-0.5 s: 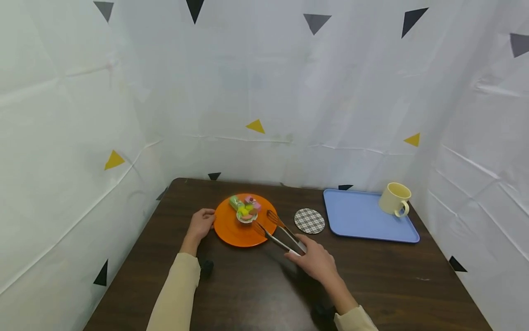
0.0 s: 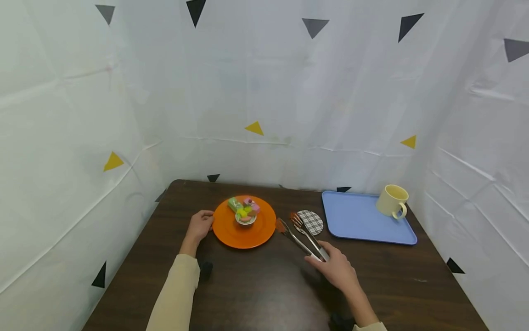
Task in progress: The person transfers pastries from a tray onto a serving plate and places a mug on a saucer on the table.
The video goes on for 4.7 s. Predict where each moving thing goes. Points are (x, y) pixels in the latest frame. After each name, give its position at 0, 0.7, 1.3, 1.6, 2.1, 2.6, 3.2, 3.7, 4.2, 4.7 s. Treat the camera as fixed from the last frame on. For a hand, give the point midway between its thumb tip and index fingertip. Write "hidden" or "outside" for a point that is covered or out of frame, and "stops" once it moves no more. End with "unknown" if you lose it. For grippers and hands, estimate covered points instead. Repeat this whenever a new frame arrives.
metal tongs with white handles: (317, 253) (360, 257) (385, 262) (395, 265) stops
left hand: (218, 213) (218, 213) (218, 213) (218, 213) (218, 212) (218, 213) (218, 212) (218, 212) (226, 195) (264, 190)
right hand: (310, 244) (353, 248) (378, 253) (388, 256) (390, 257) (389, 260) (388, 264) (399, 252) (402, 236) (403, 219)

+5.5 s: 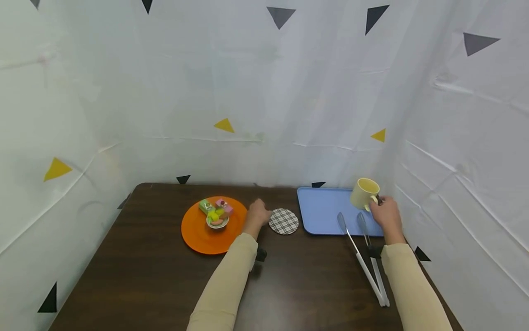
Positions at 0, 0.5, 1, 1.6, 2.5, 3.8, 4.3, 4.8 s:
yellow mug: (365, 194) (365, 193) (365, 194) (365, 195) (363, 193) (332, 185) (316, 191) (298, 204)
right hand: (375, 199) (372, 199) (369, 198) (366, 199) (365, 196) (342, 186) (326, 194) (311, 205)

